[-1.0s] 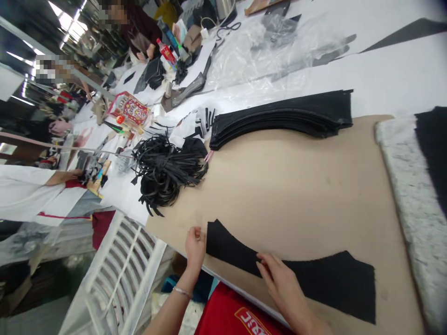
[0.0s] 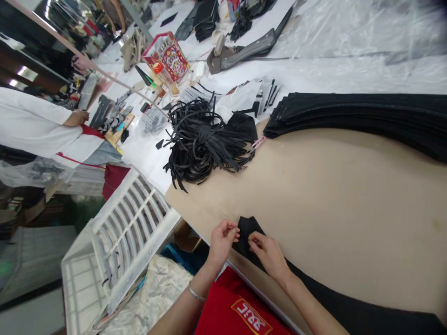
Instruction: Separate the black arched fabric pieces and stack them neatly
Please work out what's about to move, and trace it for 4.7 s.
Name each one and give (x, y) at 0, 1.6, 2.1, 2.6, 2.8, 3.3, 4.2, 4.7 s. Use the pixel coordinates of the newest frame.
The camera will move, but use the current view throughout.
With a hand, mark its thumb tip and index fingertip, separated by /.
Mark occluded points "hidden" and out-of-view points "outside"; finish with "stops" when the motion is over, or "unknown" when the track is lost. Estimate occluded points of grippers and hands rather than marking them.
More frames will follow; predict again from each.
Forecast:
black arched fabric piece: (302, 284) (325, 292) (352, 301) (395, 315) (419, 323) (357, 291) (338, 239) (342, 224)
left hand: (237, 230)/(236, 228) (265, 255)/(264, 234) (278, 261)/(272, 245) (368, 271)/(348, 262) (355, 225)/(340, 224) (295, 210)/(292, 209) (284, 174)/(279, 172) (285, 183)/(286, 170)
right hand: (251, 242)/(250, 246) outside/(416, 327) unknown

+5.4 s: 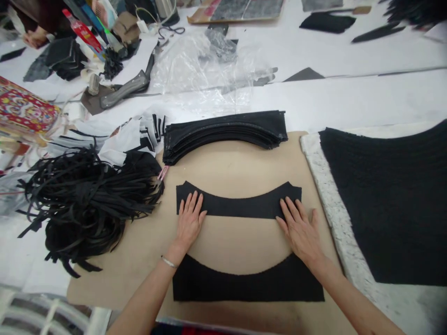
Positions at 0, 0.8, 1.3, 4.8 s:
black arched fabric piece: (246, 288) (246, 288) (249, 297) (261, 225)
left hand: (204, 212)/(202, 196) (302, 303)/(306, 294) (296, 290)/(301, 292) (187, 235)/(183, 236)
right hand: (280, 219)/(282, 202) (324, 293)/(321, 282) (352, 308)/(342, 295) unknown

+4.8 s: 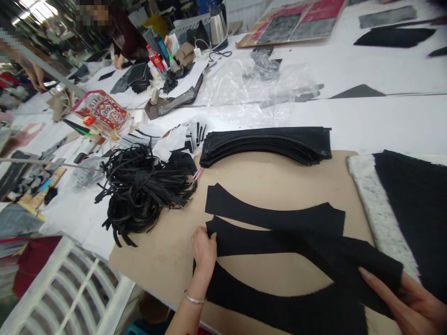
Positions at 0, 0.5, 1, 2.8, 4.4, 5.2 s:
black arched fabric piece: (293, 244) (285, 234) (273, 229) (271, 227) (274, 229) (268, 227)
left hand: (214, 235)/(211, 235) (211, 214)/(204, 212) (215, 204)/(207, 196) (213, 204)/(215, 202) (212, 204)/(214, 201) (252, 225)/(254, 216)

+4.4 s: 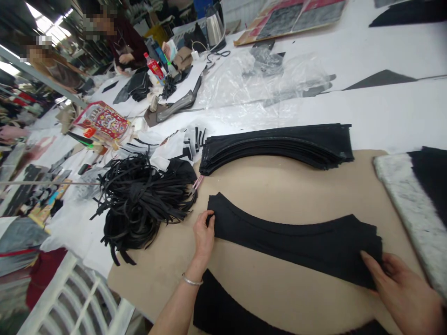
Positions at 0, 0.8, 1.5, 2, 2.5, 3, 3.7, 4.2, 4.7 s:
black arched fabric piece: (283, 247) (275, 243) (279, 240) (276, 243) stops
black arched fabric piece: (241, 318) (241, 318) (241, 318) (241, 318) outside outside outside hidden hidden
left hand: (210, 216)/(212, 213) (256, 241)/(259, 230) (257, 241)/(259, 230) (180, 266)/(182, 263) (174, 300)/(177, 297) (188, 311)/(190, 307) (213, 313)/(201, 283) (217, 308)/(203, 283) outside
right hand: (358, 252)/(366, 262) (367, 252)/(366, 257) (318, 251)/(314, 243) (209, 326)/(207, 323) (207, 307)/(201, 309) (201, 311)/(201, 317) outside unknown

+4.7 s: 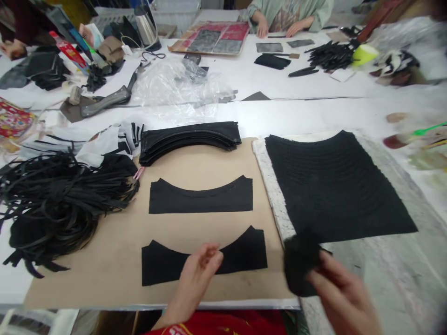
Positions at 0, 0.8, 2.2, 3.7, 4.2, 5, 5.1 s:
black arched fabric piece: hidden (202, 250) (203, 209) (206, 209) (202, 209) (207, 208) (202, 207)
left hand: (214, 254)/(214, 248) (179, 249)/(184, 251) (155, 202)/(156, 202) (158, 201)/(155, 206) (191, 214)/(201, 206) (192, 213)/(197, 205) (167, 209)/(172, 204)

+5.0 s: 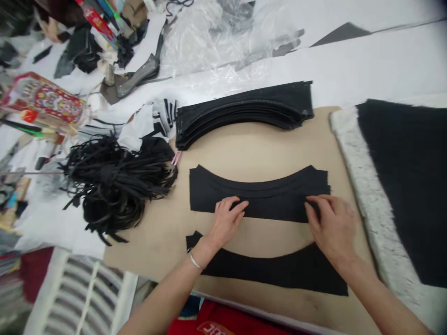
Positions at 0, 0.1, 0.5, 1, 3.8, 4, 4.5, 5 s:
black arched fabric piece: (265, 271) (265, 271) (265, 271) (252, 271) (308, 278) (292, 265) (277, 260) (274, 241)
left hand: (240, 213)/(246, 204) (211, 206)/(215, 199) (163, 251)/(167, 247) (172, 261)/(175, 258) (288, 302)/(272, 288) (244, 267)/(238, 267) (238, 265)/(236, 256) (208, 234)/(209, 225)
right hand: (305, 208)/(306, 203) (275, 223)/(274, 219) (196, 267)/(193, 265) (194, 262)/(194, 270) (284, 322)/(273, 311) (280, 298)/(272, 289) unknown

